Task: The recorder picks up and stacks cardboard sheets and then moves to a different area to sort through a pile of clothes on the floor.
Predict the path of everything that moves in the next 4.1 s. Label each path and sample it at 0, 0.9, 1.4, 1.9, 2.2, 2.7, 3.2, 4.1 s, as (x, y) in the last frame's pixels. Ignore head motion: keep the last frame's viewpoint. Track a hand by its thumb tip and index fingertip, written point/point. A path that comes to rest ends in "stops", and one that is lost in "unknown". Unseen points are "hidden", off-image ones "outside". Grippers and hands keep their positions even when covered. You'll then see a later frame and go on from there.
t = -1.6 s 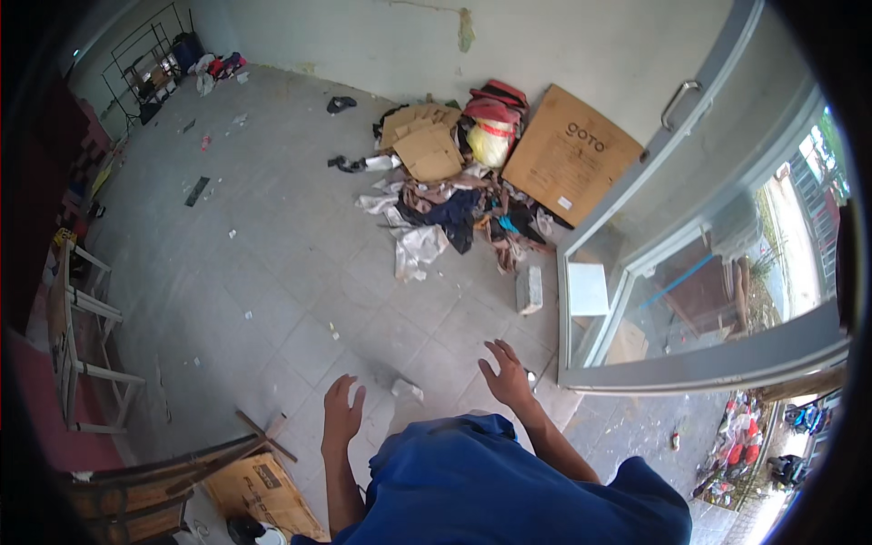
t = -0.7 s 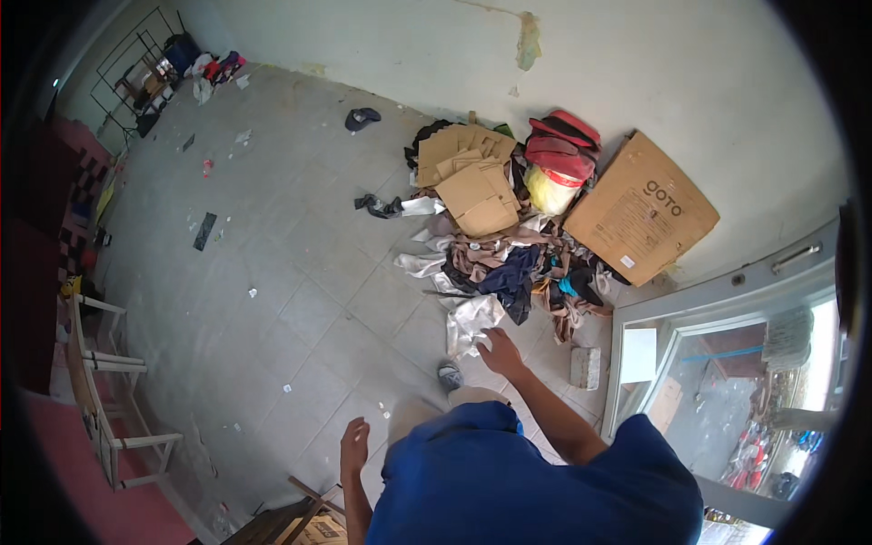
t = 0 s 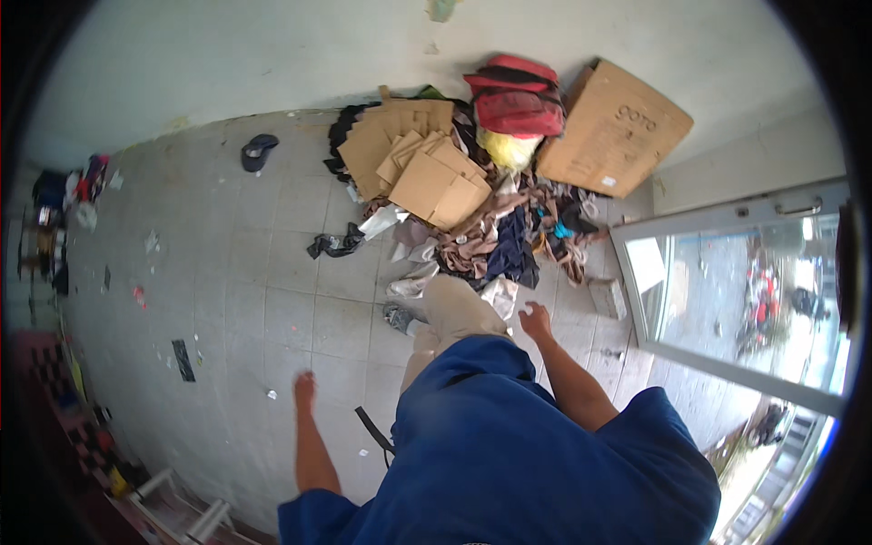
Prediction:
flattened cardboard bundle with small printed text: (440, 188) (440, 188) (442, 180) (449, 187) (433, 173) (431, 185) (408, 161) (192, 169)
left hand: (314, 378)/(312, 375) (387, 200)/(381, 192) (422, 165)/(420, 162) (429, 182)/(428, 170) (419, 160)/(421, 144) (418, 171)/(411, 160) (373, 152)/(372, 145) (144, 198)/(148, 188)
right hand: (517, 312)/(524, 303) (418, 232)/(422, 237) (441, 217)/(455, 222) (456, 216)/(463, 225) (455, 205)/(465, 218) (451, 210)/(457, 224) (437, 195)/(444, 198) (219, 105)/(233, 95)

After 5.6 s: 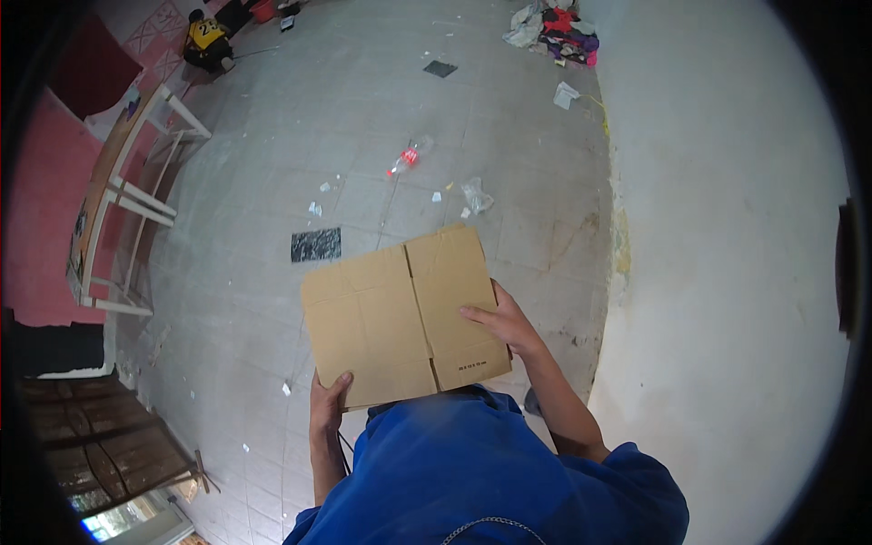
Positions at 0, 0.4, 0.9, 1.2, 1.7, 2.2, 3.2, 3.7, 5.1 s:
flattened cardboard bundle with small printed text: (405, 320) (494, 207) (501, 133) (465, 85) (504, 44) (499, 18) outside outside outside
left hand: (350, 375)/(339, 354) (438, 177)/(432, 167) (468, 92)/(462, 94) (430, 59)/(424, 62) (473, 6)/(470, 11) outside outside outside outside
right hand: (465, 312)/(472, 284) (544, 223)/(553, 220) (554, 120)/(553, 128) (511, 62)/(516, 66) (532, 28)/(540, 34) (527, 0)/(532, 7) outside outside outside

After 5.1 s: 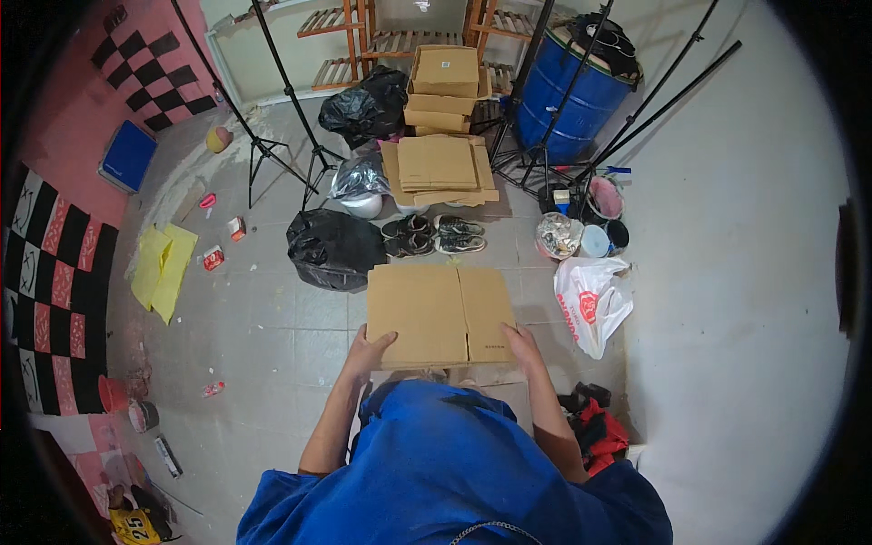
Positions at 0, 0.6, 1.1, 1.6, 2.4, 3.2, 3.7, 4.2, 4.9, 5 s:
flattened cardboard bundle with small printed text: (440, 315) (436, 169) (433, 159) (433, 159) (433, 159) (433, 159) (433, 159) (433, 159) hidden hidden
left hand: (395, 335)/(384, 324) (386, 172)/(376, 180) (367, 251)/(367, 256) (386, 218)/(382, 220) (409, 284)/(397, 285) (336, 319)/(332, 320) (294, 347)/(292, 350) (274, 342)/(276, 349) (406, 390)/(417, 384) (417, 399)/(427, 390)
right hand: (503, 326)/(499, 326) (539, 259)/(556, 263) (611, 462)/(602, 467) (626, 414)/(621, 423) (488, 202)/(490, 179) (446, 248)/(453, 228) (370, 241)/(370, 222) (309, 226)/(307, 210) (247, 412)/(238, 413) (262, 427)/(253, 428)

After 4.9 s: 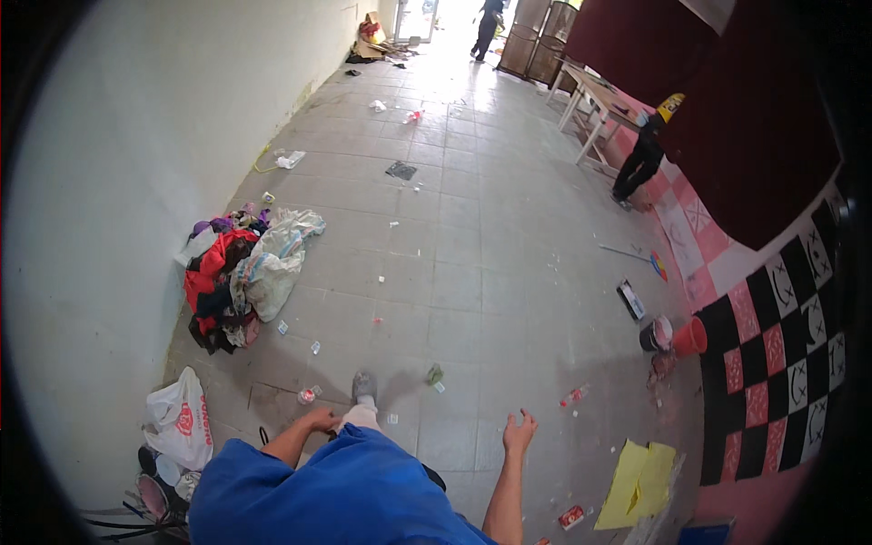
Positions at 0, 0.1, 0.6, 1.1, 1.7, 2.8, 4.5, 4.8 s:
left hand: (342, 424)/(333, 424) (335, 412)/(327, 415) (369, 293)/(367, 297) (327, 280)/(323, 288) (356, 144)/(349, 142) (346, 85)/(340, 86) (354, 39)/(352, 40) (342, 41)/(339, 42)
right hand: (510, 415)/(523, 410) (495, 401)/(508, 396) (470, 379)/(482, 377) (443, 236)/(448, 231) (422, 146)/(428, 142) (393, 80)/(398, 77) (379, 45)/(385, 46) (374, 38)/(379, 38)

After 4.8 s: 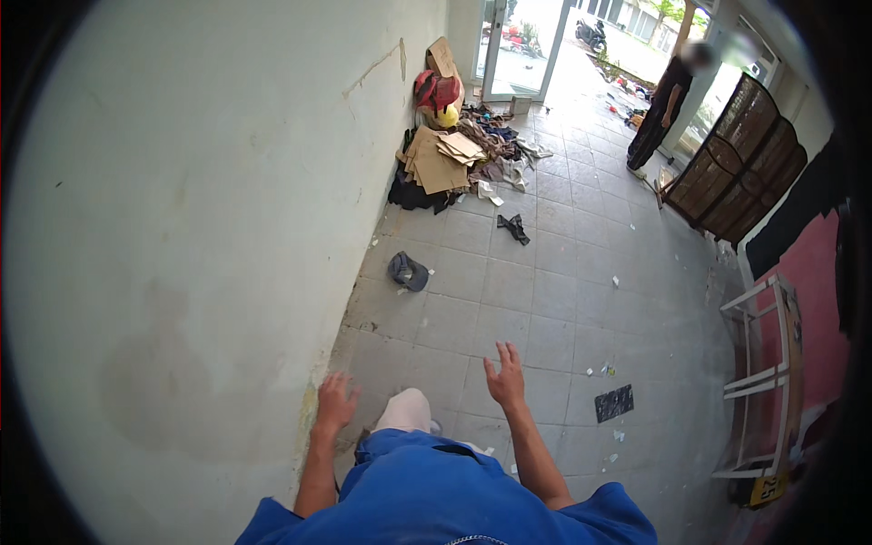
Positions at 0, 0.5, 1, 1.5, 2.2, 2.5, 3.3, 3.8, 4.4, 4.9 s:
left hand: (361, 390)/(352, 377) (422, 241)/(418, 237) (453, 182)/(448, 183) (438, 153)/(433, 159) (458, 130)/(455, 135) (461, 147)/(457, 154) (448, 145)/(442, 147) (461, 148)/(457, 155) (454, 159)/(446, 168) (450, 143)/(445, 151)
right hand: (487, 361)/(501, 344) (523, 292)/(535, 287) (535, 226)/(543, 227) (508, 146)/(512, 146) (496, 140)/(497, 140) (486, 152)/(488, 152) (474, 156)/(478, 154) (477, 154)/(481, 157) (471, 153)/(476, 156) (474, 134)/(473, 138)

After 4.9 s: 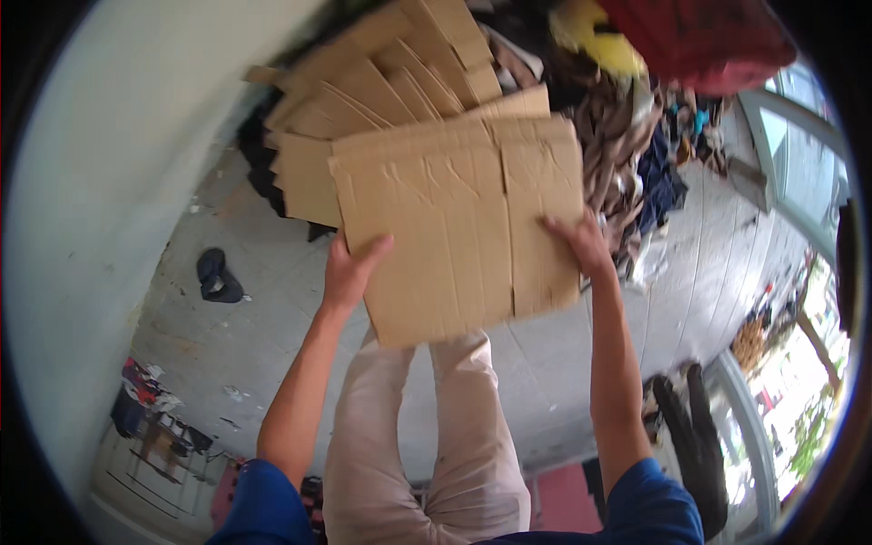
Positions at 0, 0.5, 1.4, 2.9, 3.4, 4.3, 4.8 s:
creased flattened cardboard bundle: (461, 228) outside outside outside (175, 512) (178, 501) (177, 498)
left hand: (387, 237)/(373, 216) (149, 540)/(111, 491) outside outside (200, 533)/(206, 523) (193, 517)/(201, 511) (189, 513)/(196, 508)
right hand: (546, 223)/(547, 207) (607, 522)/(594, 446) unknown

